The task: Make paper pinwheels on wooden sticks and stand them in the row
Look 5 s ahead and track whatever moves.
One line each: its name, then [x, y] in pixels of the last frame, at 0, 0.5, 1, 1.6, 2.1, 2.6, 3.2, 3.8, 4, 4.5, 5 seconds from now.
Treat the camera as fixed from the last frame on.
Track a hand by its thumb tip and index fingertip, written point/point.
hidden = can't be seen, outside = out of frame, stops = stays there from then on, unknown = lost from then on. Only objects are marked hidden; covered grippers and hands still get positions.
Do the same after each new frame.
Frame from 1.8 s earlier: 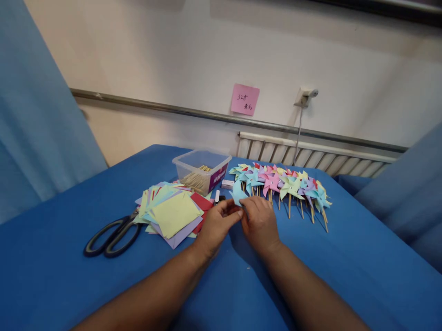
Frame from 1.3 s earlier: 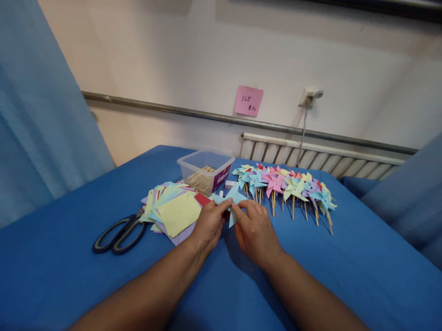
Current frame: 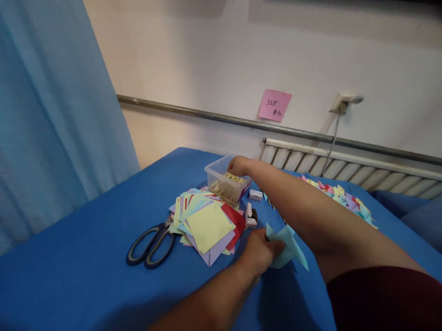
light blue paper pinwheel: [287, 246] [281, 247] [279, 236] [276, 222] [277, 226] stops
thin wooden stick: hidden hidden [285, 210] [287, 242] [291, 258] stops
left hand: [288, 246]/[287, 242] [285, 247]/[283, 246] [284, 234]/[280, 231] [279, 224]/[273, 227] [283, 228]/[276, 228] [283, 228]/[276, 228] stops

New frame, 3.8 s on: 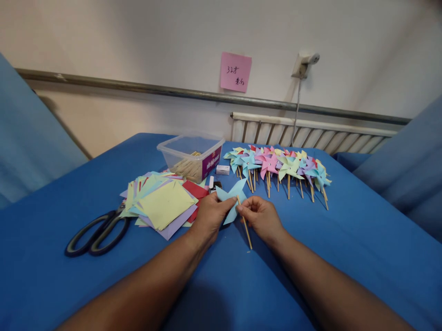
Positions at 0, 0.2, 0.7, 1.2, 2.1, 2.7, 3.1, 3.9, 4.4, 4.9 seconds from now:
thin wooden stick: [245, 224] [245, 225] [244, 225] [244, 225] [245, 223] [246, 222] [246, 222] [243, 224] [241, 224] [242, 216]

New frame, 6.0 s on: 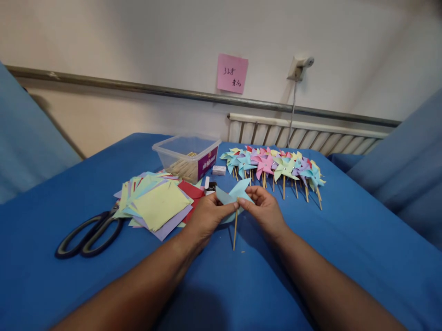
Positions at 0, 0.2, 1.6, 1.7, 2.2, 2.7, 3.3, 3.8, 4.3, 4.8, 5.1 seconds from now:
light blue paper pinwheel: [235, 199] [236, 199] [236, 206] [236, 206] [236, 206] [237, 208] [237, 208] [237, 207] [235, 206] stops
thin wooden stick: [235, 227] [236, 228] [234, 239] [234, 238] [234, 239] [233, 240] [235, 241] [235, 239] [233, 238] [238, 234] [238, 233]

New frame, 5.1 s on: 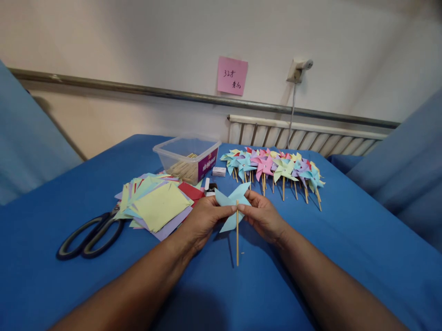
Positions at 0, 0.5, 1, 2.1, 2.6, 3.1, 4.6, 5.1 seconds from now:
light blue paper pinwheel: [234, 204] [224, 189] [226, 181] [227, 189] [230, 199] [231, 200] [230, 202] [231, 205]
thin wooden stick: [238, 234] [233, 213] [237, 206] [232, 220] [222, 231] [219, 233] stops
left hand: [241, 206]/[242, 202] [228, 193]/[225, 195] [226, 192]/[229, 188] [225, 190]/[223, 190] [230, 194]/[230, 194] [231, 197]/[232, 196] [237, 200]/[234, 201] [238, 202]/[234, 203]
right hand: [239, 206]/[237, 198] [226, 212]/[234, 214] [233, 203]/[237, 209] [226, 213]/[227, 215] [238, 202]/[242, 190] [241, 202]/[239, 193] [239, 205]/[232, 190] [238, 205]/[232, 191]

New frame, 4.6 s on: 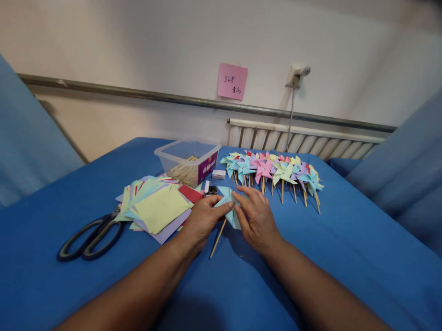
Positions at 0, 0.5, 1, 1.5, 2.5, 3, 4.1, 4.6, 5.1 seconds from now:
light blue paper pinwheel: [229, 205] [230, 207] [229, 205] [226, 204] [223, 196] [225, 198] [237, 197] [227, 196] [220, 193]
thin wooden stick: [219, 235] [218, 237] [219, 235] [216, 236] [218, 226] [223, 228] [244, 229] [234, 224] [226, 222]
left hand: [237, 203]/[233, 204] [238, 204]/[234, 206] [233, 201]/[230, 202] [231, 201]/[227, 202] [224, 194]/[222, 196] [225, 195]/[221, 202] [236, 199]/[237, 203] [227, 194]/[227, 196] [222, 191]/[221, 191]
right hand: [238, 208]/[232, 192] [238, 207]/[232, 194] [225, 222]/[234, 188] [222, 219]/[227, 192] [232, 211]/[246, 189] [218, 218]/[224, 210] [241, 197]/[236, 209] [234, 204]/[230, 212] [223, 218]/[223, 226]

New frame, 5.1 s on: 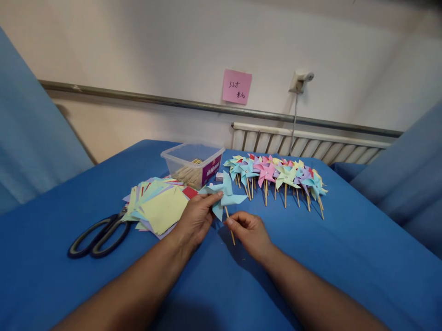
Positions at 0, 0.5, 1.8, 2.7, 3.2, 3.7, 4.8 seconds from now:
light blue paper pinwheel: [224, 195] [225, 193] [276, 172] [276, 177] stops
thin wooden stick: [229, 223] [229, 220] [274, 190] [276, 192] [277, 197] stops
left hand: [226, 193]/[225, 193] [226, 191]/[221, 195] [231, 199]/[230, 196] [244, 219]/[242, 216] [230, 214]/[230, 217] [230, 212]/[231, 216] [184, 217]/[179, 201]
right hand: [226, 220]/[227, 227] [223, 220]/[227, 225] [273, 197]/[272, 200] [274, 194]/[276, 196] unknown

